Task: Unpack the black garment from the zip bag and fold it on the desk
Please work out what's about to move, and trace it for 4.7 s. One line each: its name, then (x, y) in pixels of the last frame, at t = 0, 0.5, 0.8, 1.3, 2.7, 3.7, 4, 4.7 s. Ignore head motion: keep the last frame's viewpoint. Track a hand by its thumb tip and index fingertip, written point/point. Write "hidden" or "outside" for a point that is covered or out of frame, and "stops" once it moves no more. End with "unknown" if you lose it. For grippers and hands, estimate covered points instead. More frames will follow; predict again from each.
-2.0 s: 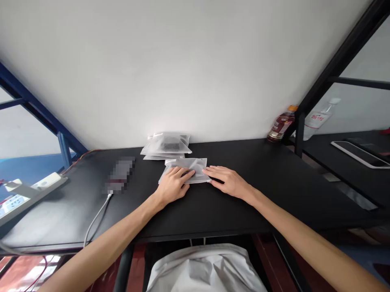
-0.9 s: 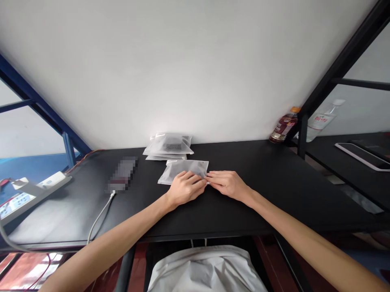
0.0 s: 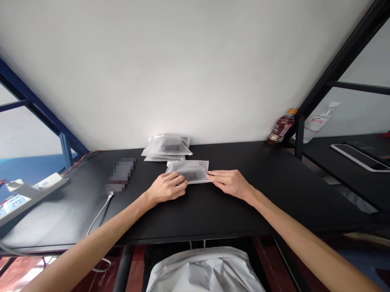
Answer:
frosted zip bag: (188, 171) (189, 171) (190, 171) (189, 172) (180, 172) stops
left hand: (184, 184)/(185, 185) (182, 183)/(183, 183) (169, 184)/(168, 188) (159, 181)/(155, 177) (165, 180)/(163, 175) (179, 193)/(184, 178) (178, 180)/(185, 171) (185, 178)/(189, 175)
right hand: (213, 180)/(203, 179) (215, 179)/(205, 178) (217, 177)/(208, 177) (216, 178)/(208, 178) (206, 179)/(198, 177) (198, 181)/(190, 177) stops

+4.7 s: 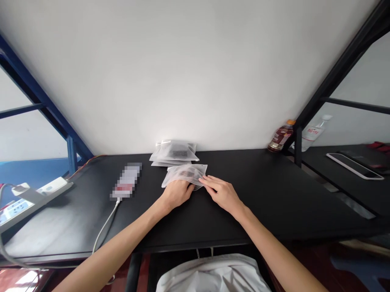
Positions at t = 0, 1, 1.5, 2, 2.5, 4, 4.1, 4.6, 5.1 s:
frosted zip bag: (185, 175) (208, 173) (215, 167) (214, 156) stops
black garment: (188, 174) (192, 208) (190, 199) (195, 188) (201, 183) (205, 184) (206, 184) (200, 183) (202, 183)
left hand: (192, 183)/(196, 180) (181, 220)/(192, 221) (177, 213)/(194, 205) (177, 203)/(195, 185) (202, 193)/(204, 185) (209, 194)/(208, 188) (206, 187)/(205, 186) (166, 183)/(169, 181) (178, 182)/(181, 176)
right hand: (206, 184)/(196, 179) (234, 178)/(225, 175) (215, 180)/(214, 175) (218, 167)/(215, 164) (220, 169)/(214, 164) (222, 192)/(216, 181) (223, 191)/(216, 181) (229, 190)/(222, 179) (230, 189)/(223, 185)

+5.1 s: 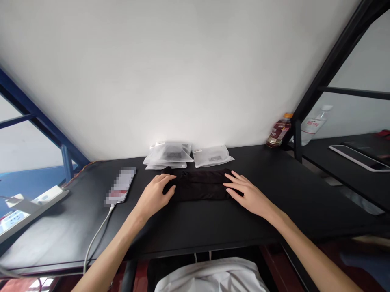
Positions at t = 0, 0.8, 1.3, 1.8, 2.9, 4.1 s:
black garment: (198, 185) (199, 196) (199, 203) (202, 206) (199, 202) (197, 208)
left hand: (173, 186)/(177, 179) (164, 220)/(169, 225) (171, 212)/(167, 224) (184, 186)/(188, 185) (190, 195)/(190, 183) (177, 171)/(182, 160)
right hand: (227, 190)/(221, 186) (242, 211)/(236, 220) (239, 201)/(228, 204) (231, 187)/(225, 189) (211, 188)/(205, 179) (206, 200)/(201, 184)

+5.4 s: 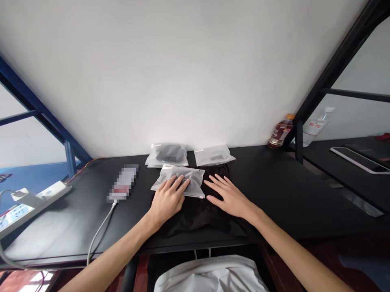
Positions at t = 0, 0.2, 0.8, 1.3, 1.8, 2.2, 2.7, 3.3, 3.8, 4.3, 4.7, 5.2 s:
frosted zip bag: (179, 181) (179, 180) (179, 180) (179, 180) (189, 178) (190, 178) (189, 176) (189, 176) (192, 174) (193, 174) (203, 165) (216, 157)
black garment: hidden hidden hidden hidden hidden hidden hidden (190, 177) (185, 196) (183, 202) (180, 199) (179, 199)
left hand: (180, 193)/(190, 180) (181, 192)/(190, 179) (196, 195)/(200, 194) (198, 194)/(198, 194) (169, 190)/(169, 193) (173, 196)/(175, 194) (189, 193)/(197, 183) (192, 185)/(196, 180) (180, 202)/(194, 204) (179, 216)/(189, 213) (184, 222)/(189, 213) (183, 217)/(186, 215)
right hand: (207, 197)/(201, 182) (207, 195)/(196, 185) (206, 189)/(198, 188) (207, 189)/(198, 188) (216, 181)/(207, 181) (218, 182)/(210, 181) (216, 182)/(208, 181) (216, 182)/(207, 182) (218, 180)/(210, 179) (214, 182)/(205, 178) (224, 167)/(218, 166) (234, 161)/(230, 161)

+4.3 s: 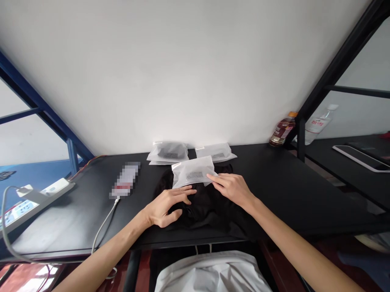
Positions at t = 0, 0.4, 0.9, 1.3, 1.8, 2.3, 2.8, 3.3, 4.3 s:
frosted zip bag: (194, 172) (204, 163) (217, 155) stops
black garment: (185, 199) (181, 196) (181, 196) (182, 196) (183, 194) (182, 191) (181, 190) (179, 190) (191, 190)
left hand: (180, 212)/(190, 209) (186, 219)/(190, 210) (184, 214)/(187, 212) (179, 214)/(186, 208) (179, 215)/(199, 201) (172, 197)/(185, 194) (163, 198)/(173, 176) (172, 199)/(167, 196) (169, 195)/(175, 181)
right hand: (215, 180)/(206, 175) (225, 165)/(219, 164) (235, 159)/(231, 159) (233, 160)/(229, 153) (212, 188)/(209, 177) (220, 185)/(215, 173) (222, 184)/(216, 173) (182, 208)/(178, 193) (218, 195)/(211, 183)

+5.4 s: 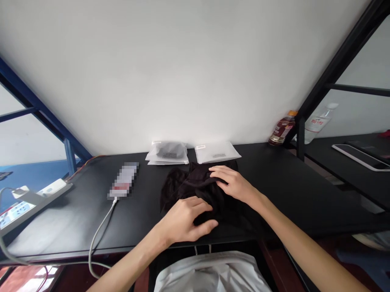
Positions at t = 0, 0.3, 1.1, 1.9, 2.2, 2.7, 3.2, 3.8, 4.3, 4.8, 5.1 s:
black garment: (195, 191) (207, 196) (205, 191) (206, 189) (200, 186) (200, 187) (204, 190) (208, 194) stops
left hand: (213, 221)/(213, 215) (195, 188)/(203, 182) (186, 175)/(194, 169) (195, 189)/(196, 186) (175, 177)/(175, 172) (172, 179)/(173, 176) (176, 193)/(179, 197) (189, 188)/(188, 194) (201, 175)/(205, 175) (195, 166)/(195, 160) (196, 167)/(197, 166)
right hand: (218, 179)/(208, 179) (230, 182)/(217, 176) (233, 192)/(221, 197) (229, 188)/(219, 182) (227, 190)/(220, 184) (231, 186)/(225, 183) (239, 195)/(235, 200) (241, 184)/(235, 187) (241, 177)/(239, 179) (231, 166)/(231, 166) (232, 163)/(229, 165)

